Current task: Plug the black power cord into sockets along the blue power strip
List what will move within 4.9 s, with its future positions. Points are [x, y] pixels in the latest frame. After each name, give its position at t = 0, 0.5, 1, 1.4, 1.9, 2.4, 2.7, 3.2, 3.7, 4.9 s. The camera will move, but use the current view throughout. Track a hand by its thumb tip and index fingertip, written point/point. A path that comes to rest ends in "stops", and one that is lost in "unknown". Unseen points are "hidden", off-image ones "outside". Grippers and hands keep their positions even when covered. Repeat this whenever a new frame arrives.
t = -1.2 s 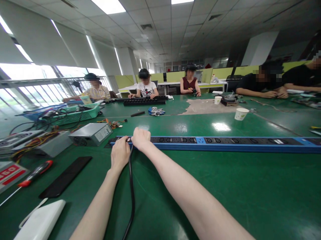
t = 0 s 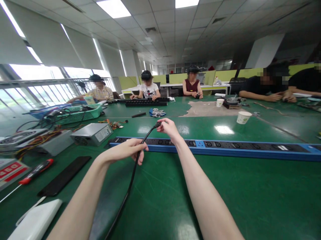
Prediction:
black power cord: [133, 175] [118, 167] [130, 169] [114, 174] [120, 175] [124, 176] [125, 176] [127, 176] [128, 176] [130, 176]
left hand: [148, 146]/[147, 151] [127, 124]/[129, 127] [137, 139]/[139, 142] [128, 129]/[131, 133] [126, 139]/[132, 139] [125, 142]/[131, 140] stops
right hand: [161, 125]/[157, 122] [150, 133]/[147, 132] [151, 126]/[150, 122] [143, 135]/[145, 132] [143, 135]/[145, 133] [143, 135]/[147, 136] [143, 135]/[147, 137] [146, 129]/[148, 132] [152, 133]/[154, 134] [152, 129]/[155, 131]

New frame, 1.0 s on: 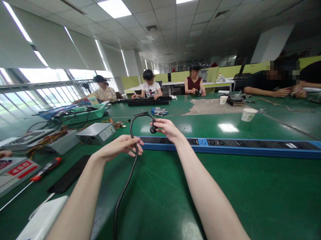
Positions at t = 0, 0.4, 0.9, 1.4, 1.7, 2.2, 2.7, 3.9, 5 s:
black power cord: [133, 167] [119, 171] [124, 173] [128, 173] [129, 173] [131, 173] [132, 173] [134, 174] [196, 157]
left hand: [139, 138]/[142, 141] [131, 128]/[134, 132] [129, 138]/[135, 137] [129, 140]/[134, 138] [129, 140]/[134, 138] [129, 140]/[134, 138] [130, 140]/[135, 138] [131, 140]/[135, 138] [203, 165]/[206, 174]
right hand: [153, 124]/[152, 121] [146, 133]/[148, 130] [145, 133]/[148, 131] [146, 134]/[150, 135] [146, 133]/[150, 135] [148, 128]/[151, 130] [154, 131]/[156, 132] [154, 128]/[158, 130] [183, 124]/[180, 127]

